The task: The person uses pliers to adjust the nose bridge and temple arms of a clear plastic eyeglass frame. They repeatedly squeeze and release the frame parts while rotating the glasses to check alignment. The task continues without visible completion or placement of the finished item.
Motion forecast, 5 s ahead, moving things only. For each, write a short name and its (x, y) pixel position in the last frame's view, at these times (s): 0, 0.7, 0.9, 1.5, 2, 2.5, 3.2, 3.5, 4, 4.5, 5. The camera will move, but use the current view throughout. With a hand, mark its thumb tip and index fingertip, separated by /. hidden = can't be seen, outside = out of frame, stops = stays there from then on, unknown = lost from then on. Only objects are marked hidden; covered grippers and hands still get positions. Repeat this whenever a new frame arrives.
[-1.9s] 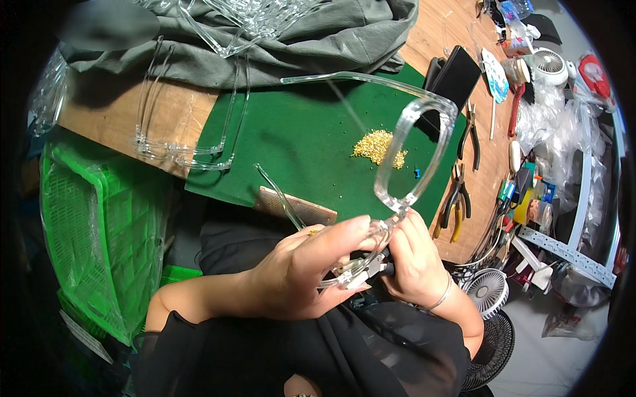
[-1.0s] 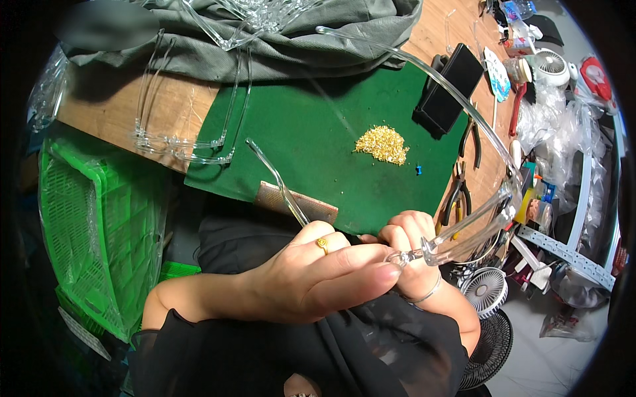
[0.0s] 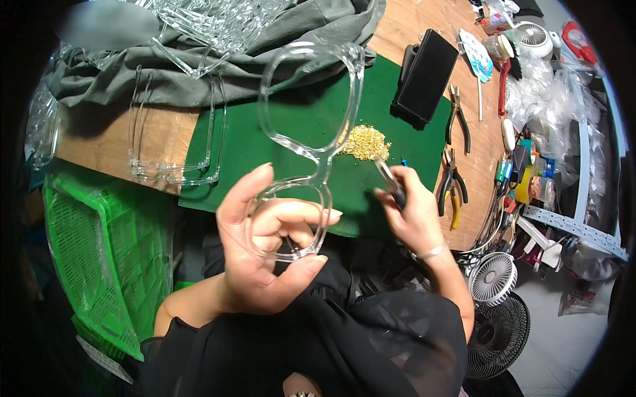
clear plastic eyeglass frame: (322, 167) (320, 158) (332, 160) (338, 168) (349, 169) (358, 172) (365, 178) (364, 178) (361, 177) (363, 182) (359, 199)
black-handled pliers with white jaws: (392, 182) (362, 163) (360, 160) (399, 284) (407, 282) (401, 286) (403, 291) (410, 272) (406, 275) (403, 282) (379, 247)
left hand: (318, 258)/(249, 157) (318, 254)/(250, 149) (333, 269)/(269, 150) (338, 264)/(295, 173) (342, 267)/(306, 172) (340, 266)/(315, 177) (341, 269)/(317, 185) (345, 271)/(320, 183) (341, 268)/(320, 186) (341, 271)/(314, 186) (344, 291)/(311, 194)
right hand: (381, 197)/(388, 179) (363, 174)/(369, 164) (355, 170)/(364, 163) (333, 256)/(347, 250) (334, 263)/(348, 252) (336, 265)/(350, 255) (337, 272)/(349, 260) (344, 269)/(354, 258) (336, 266)/(350, 253) (338, 275)/(349, 261) (384, 251)/(374, 222)

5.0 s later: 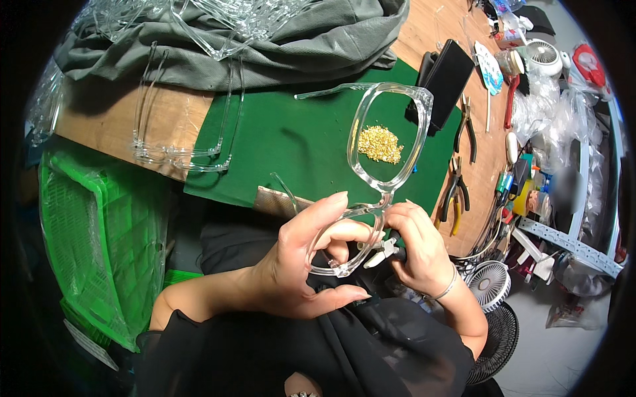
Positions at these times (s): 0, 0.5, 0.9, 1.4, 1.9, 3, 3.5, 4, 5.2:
clear plastic eyeglass frame: (385, 198) (387, 220) (408, 258) (389, 220) (393, 226) (342, 149) (287, 171) (303, 198) (294, 208)
black-handled pliers with white jaws: (389, 247) (373, 263) (372, 261) (371, 259) (371, 258) (386, 251) (351, 271) (346, 264) (343, 263)
left hand: (357, 290)/(345, 191) (359, 297)/(356, 216) (354, 281)/(382, 266) (360, 286)/(363, 229) (363, 286)/(365, 234) (344, 265)/(301, 151) (328, 223)/(316, 222) (321, 224)/(332, 240) (314, 221)/(323, 227)
right hand: (391, 252)/(386, 222) (384, 257)/(377, 230) (379, 244)/(378, 231) (383, 250)/(378, 221) (379, 251)/(375, 221) (367, 287)/(364, 273) (341, 317)/(312, 311) (332, 315)/(315, 305) (325, 293)/(322, 309)

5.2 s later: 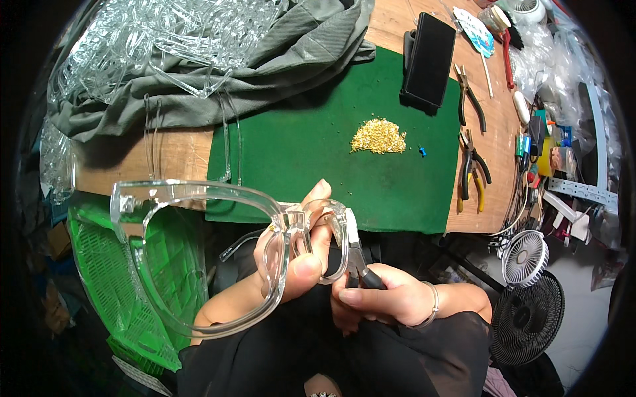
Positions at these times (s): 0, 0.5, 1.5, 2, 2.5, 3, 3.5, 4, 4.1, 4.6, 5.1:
clear plastic eyeglass frame: (293, 218) (289, 191) (286, 169) (355, 144) (352, 144) (334, 124) (320, 121) (296, 138) (269, 152) (282, 246) (337, 247)
black-handled pliers with white jaws: (357, 262) (353, 250) (349, 246) (386, 236) (377, 244) (387, 201) (353, 215) (392, 176) (385, 193) (355, 184) (421, 172)
left hand: (323, 226)/(309, 233) (324, 217)/(314, 212) (331, 214)/(282, 196) (359, 252)/(282, 140) (358, 246)/(292, 141) (345, 238)/(268, 128) (296, 222)/(267, 123) (309, 250)/(243, 138) (293, 254)/(230, 139) (225, 248)/(281, 262) (354, 259)/(360, 212)
right hand: (341, 293)/(343, 309) (349, 284)/(329, 289) (341, 280)/(333, 283) (374, 267)/(376, 254) (370, 272)/(385, 257) (381, 230)/(378, 201) (368, 215)/(349, 183) (379, 197)/(384, 184) (377, 199)/(380, 188) (366, 193)/(359, 182) (390, 190)/(389, 185)

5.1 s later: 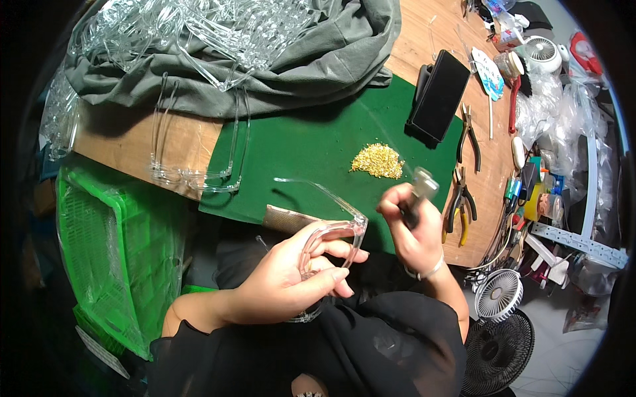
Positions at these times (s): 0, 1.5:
clear plastic eyeglass frame: (326, 258) (341, 279)
black-handled pliers with white jaws: (414, 200) (426, 279)
left hand: (341, 271)/(352, 229) (347, 303)/(364, 260)
right hand: (382, 213)/(382, 208) (364, 265)/(378, 255)

